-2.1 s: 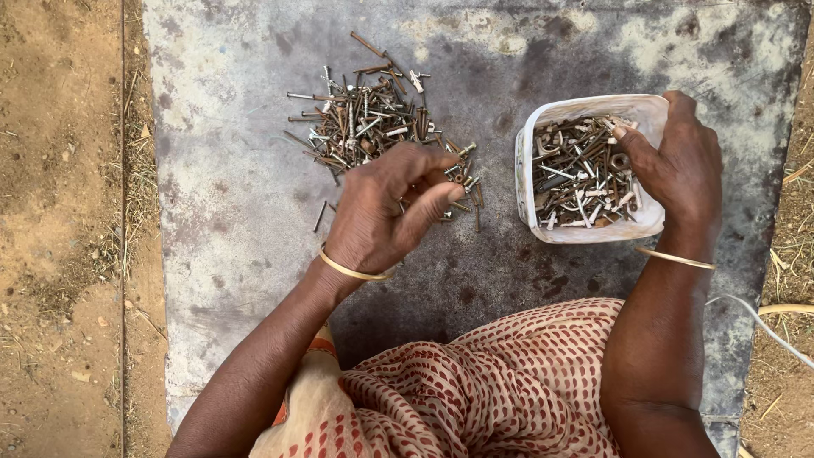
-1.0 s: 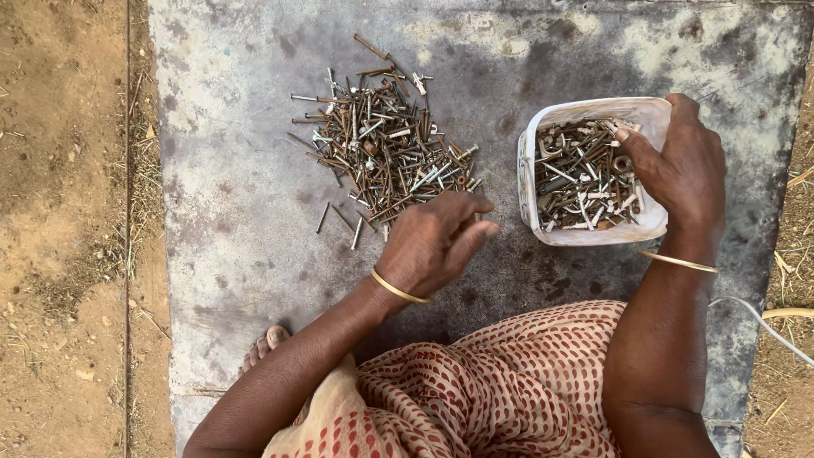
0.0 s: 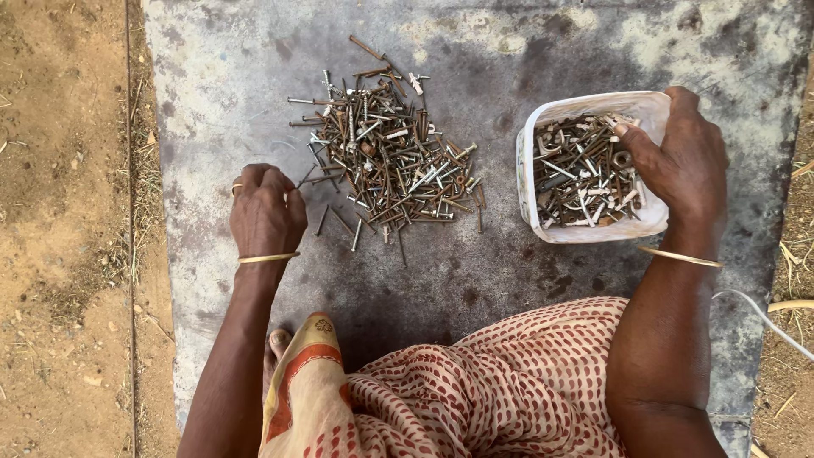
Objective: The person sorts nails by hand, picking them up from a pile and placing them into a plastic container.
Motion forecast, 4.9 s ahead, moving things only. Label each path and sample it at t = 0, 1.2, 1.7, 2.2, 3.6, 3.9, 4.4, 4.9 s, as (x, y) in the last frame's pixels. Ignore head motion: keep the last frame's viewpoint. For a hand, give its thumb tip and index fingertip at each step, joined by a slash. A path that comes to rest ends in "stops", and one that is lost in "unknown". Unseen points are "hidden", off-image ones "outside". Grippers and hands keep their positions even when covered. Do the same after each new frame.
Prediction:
pale slender nail: hidden hidden hidden hidden (505, 207) (475, 274) hidden hidden
left hand: (288, 190)/(290, 193) (463, 146)/(462, 133) (469, 154)/(474, 154) (505, 182)/(526, 143) (487, 211)/(489, 203) (482, 270)/(498, 250) (408, 339)/(408, 319) outside
right hand: (622, 131)/(672, 97) (626, 130)/(673, 95) (629, 133)/(675, 98) (628, 137)/(676, 100) (625, 149)/(673, 115) (616, 154)/(657, 120) (619, 154)/(663, 127) (621, 164)/(677, 141)

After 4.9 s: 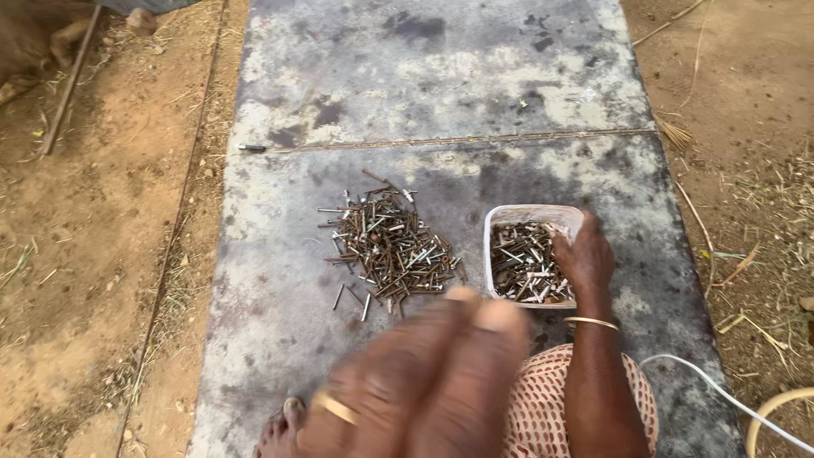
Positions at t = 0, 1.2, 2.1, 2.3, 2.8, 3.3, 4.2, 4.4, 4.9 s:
left hand: (418, 409)/(404, 324) (427, 269)/(429, 267) (466, 247)/(469, 245) (391, 264)/(393, 258) (416, 245)/(415, 244) (424, 249)/(415, 252) (405, 247)/(405, 250) stops
right hand: (554, 235)/(587, 216) (552, 206)/(574, 191) (544, 205)/(567, 187) stops

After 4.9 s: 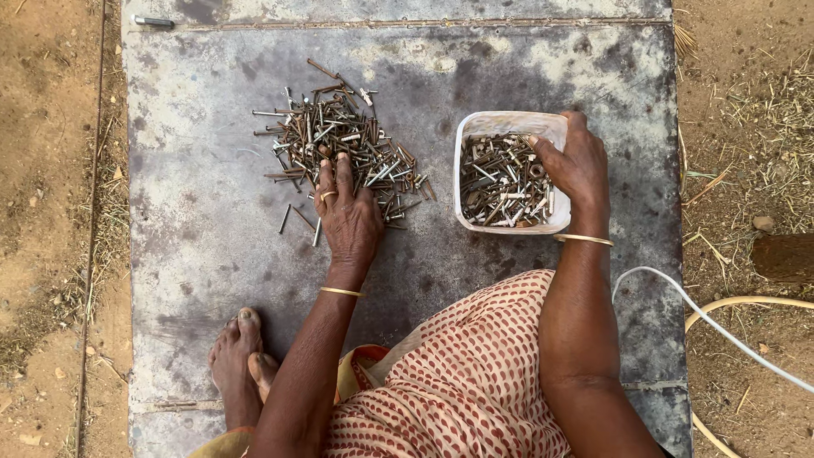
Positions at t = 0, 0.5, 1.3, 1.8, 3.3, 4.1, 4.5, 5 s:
left hand: (371, 196)/(366, 203) (373, 200)/(370, 200) (422, 163)/(428, 164) (397, 232)/(404, 226) (394, 203)/(395, 204) (386, 202)/(388, 203) (417, 200)/(426, 193) (390, 220)/(390, 213)

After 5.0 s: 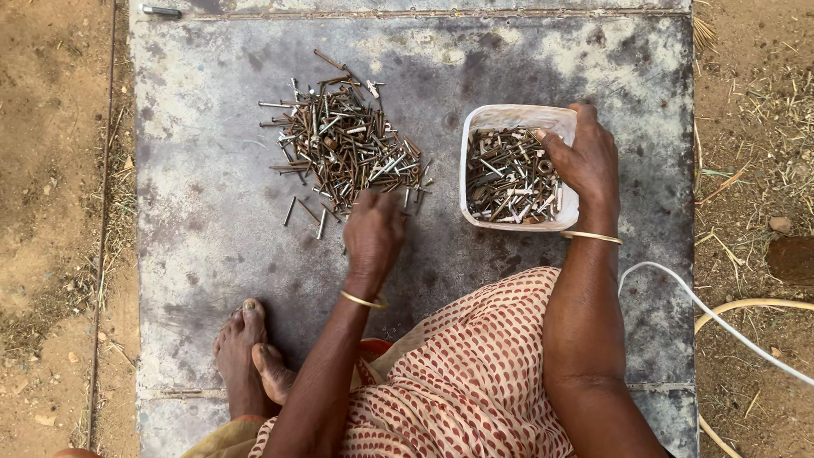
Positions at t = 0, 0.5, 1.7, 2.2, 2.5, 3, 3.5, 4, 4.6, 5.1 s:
long dark nail: hidden (386, 227) (386, 227) (386, 227) (386, 227) (386, 227) (386, 227) (417, 214) (462, 196) hidden
left hand: (395, 210)/(396, 202) (289, 219)/(283, 215) (346, 223)/(341, 227) (350, 223)/(340, 225) (345, 227)/(343, 229) (396, 197)/(397, 188) (368, 230)/(373, 224) (401, 233)/(400, 230) (453, 199)/(453, 198) (350, 164)/(308, 126)

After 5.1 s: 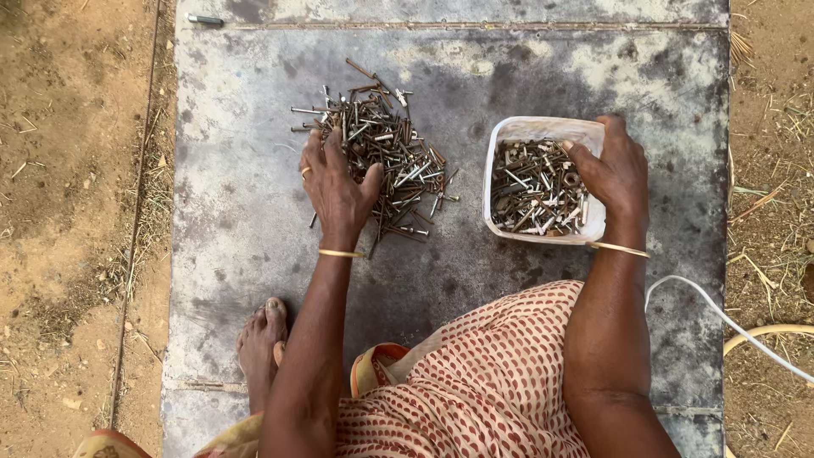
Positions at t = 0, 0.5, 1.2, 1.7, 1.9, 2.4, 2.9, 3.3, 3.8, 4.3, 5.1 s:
pile of rusty nails and screws: (379, 158) (378, 168) (387, 172) (380, 165) (377, 166) (378, 184) (382, 182) (388, 190) stops
left hand: (377, 168)/(339, 130) (383, 145)/(352, 104) (364, 156)/(361, 138) (378, 208)/(384, 184) (379, 220)/(386, 183) (296, 123)/(291, 105) (361, 84)/(351, 67) (403, 112)/(388, 93) (395, 140)/(383, 140) (380, 188)/(381, 194) (374, 125)/(370, 125)
right hand: (567, 148)/(600, 123) (563, 147)/(597, 125) (562, 143)/(596, 121) (562, 143)/(596, 119) (561, 143)/(594, 119) (558, 143)/(591, 121) (555, 139)/(586, 120) (556, 140)/(587, 120) (554, 142)/(587, 119) stops

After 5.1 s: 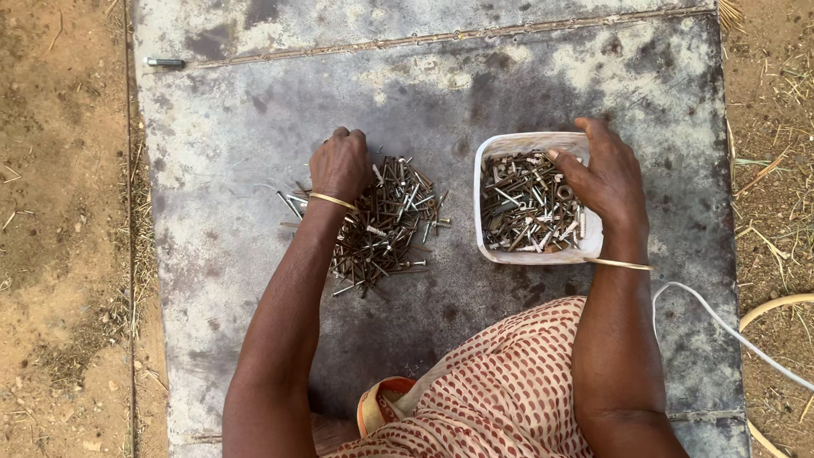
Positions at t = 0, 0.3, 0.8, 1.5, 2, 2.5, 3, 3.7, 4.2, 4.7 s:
pile of rusty nails and screws: (380, 219) (380, 219) (380, 219) (380, 219) (380, 219) (380, 219) (373, 223) (363, 218) (366, 213) (363, 207)
left hand: (359, 151)/(355, 150) (436, 157)/(441, 161) (339, 157)/(346, 151) (345, 166)/(349, 154) (341, 188)/(355, 191) (318, 174)/(330, 175) (385, 200)/(376, 178) (402, 219)/(408, 170) (354, 146)/(347, 133) (341, 191)/(339, 152)

